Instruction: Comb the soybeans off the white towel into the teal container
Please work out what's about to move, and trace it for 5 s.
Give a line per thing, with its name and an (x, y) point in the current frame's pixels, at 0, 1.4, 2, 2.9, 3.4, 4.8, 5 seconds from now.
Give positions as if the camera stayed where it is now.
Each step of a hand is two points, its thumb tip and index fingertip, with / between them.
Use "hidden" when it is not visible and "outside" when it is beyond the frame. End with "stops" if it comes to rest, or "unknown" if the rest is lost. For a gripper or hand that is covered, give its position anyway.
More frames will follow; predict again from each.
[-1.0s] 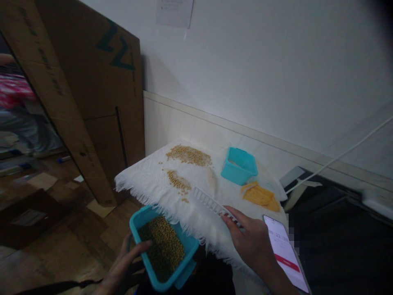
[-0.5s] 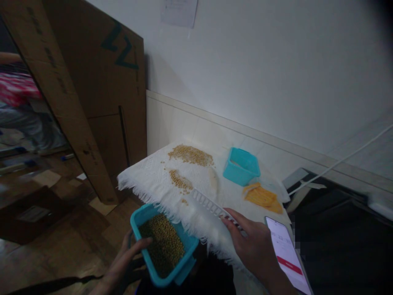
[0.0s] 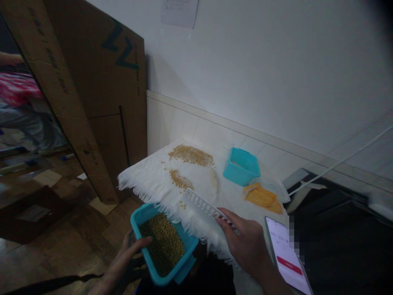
right hand: (225, 213)/(214, 213) (223, 209)/(214, 207) (216, 199)/(208, 198) (226, 197)/(219, 196) (224, 196)/(218, 194) (216, 197)/(209, 195) (216, 197)/(209, 195)

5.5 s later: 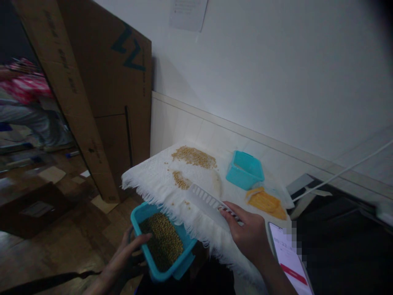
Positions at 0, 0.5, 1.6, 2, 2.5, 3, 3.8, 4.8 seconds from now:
left hand: (153, 229)/(142, 222) (153, 229)/(140, 221) (151, 227)/(140, 221) (151, 226)/(141, 221) (151, 227)/(141, 222) (151, 227)/(141, 221) (150, 225)/(139, 220) (146, 222)/(136, 219)
right hand: (226, 208)/(217, 206) (220, 216)/(211, 213) (219, 200)/(211, 197) (220, 204)/(214, 200) (218, 207)/(210, 204) (217, 209)/(209, 207) (213, 200)/(205, 197) (212, 201)/(205, 198)

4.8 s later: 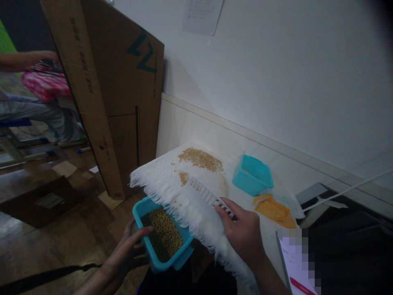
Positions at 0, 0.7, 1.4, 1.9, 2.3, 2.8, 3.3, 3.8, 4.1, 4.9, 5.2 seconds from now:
left hand: (154, 222)/(143, 217) (154, 223)/(143, 217) (153, 223)/(143, 217) (153, 223)/(143, 217) (153, 222)/(143, 217) (153, 223)/(143, 217) (152, 221)/(142, 215) (150, 221)/(141, 215) (151, 220)/(141, 215) (146, 215)/(135, 210) (148, 218)/(139, 214)
right hand: (222, 205)/(214, 201) (214, 216)/(205, 213) (220, 208)/(216, 205) (229, 202)/(226, 199) (219, 199)/(213, 194) (216, 205)/(210, 202) (210, 212)/(203, 208) (212, 194)/(206, 190) (210, 193)/(203, 189) (201, 203)/(192, 202) (218, 192)/(211, 187)

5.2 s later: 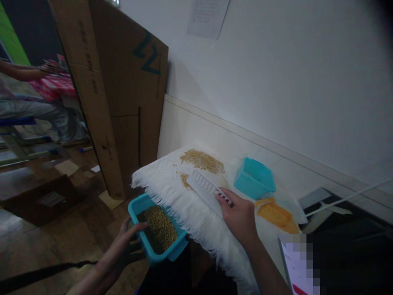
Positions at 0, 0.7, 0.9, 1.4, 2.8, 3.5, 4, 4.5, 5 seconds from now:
left hand: (149, 220)/(140, 215) (152, 221)/(142, 215) (152, 221)/(142, 215) (151, 221)/(141, 215) (149, 217)/(140, 212) (155, 226)/(146, 220) (160, 228)/(149, 222) stops
right hand: (220, 195)/(214, 189) (213, 192)/(206, 188) (211, 192)/(204, 188) (215, 199)/(208, 195) (202, 200)/(193, 196) (242, 195)/(240, 191) (235, 187)/(231, 182) (233, 186)/(230, 183) (231, 195)/(225, 191)

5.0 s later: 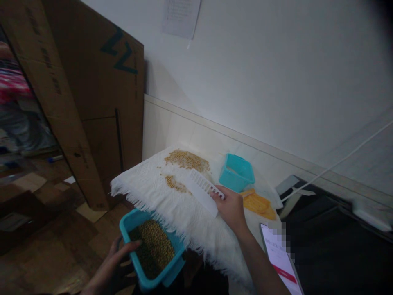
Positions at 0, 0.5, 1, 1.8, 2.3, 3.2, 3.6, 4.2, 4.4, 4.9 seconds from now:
right hand: (213, 192)/(208, 189) (213, 193)/(209, 189) (214, 194)/(209, 190) (216, 199)/(213, 195) (218, 200)/(215, 196) (217, 201)/(214, 197) (217, 208)/(212, 204) (213, 219)/(205, 217) (211, 219)/(205, 216) (212, 202)/(207, 199)

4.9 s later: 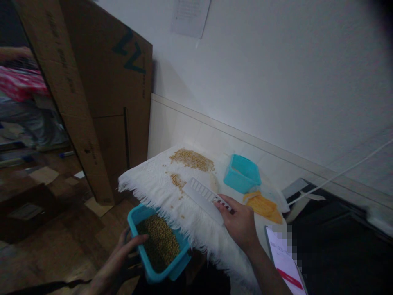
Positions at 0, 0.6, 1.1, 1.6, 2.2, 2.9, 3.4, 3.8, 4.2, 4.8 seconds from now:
right hand: (218, 201)/(212, 198) (216, 200)/(210, 197) (216, 200)/(209, 197) (212, 202)/(206, 199) (211, 204)/(205, 201) (219, 214)/(212, 212) (213, 217)/(206, 214) (211, 215)/(204, 213) (212, 212)/(206, 207) (217, 203)/(213, 200)

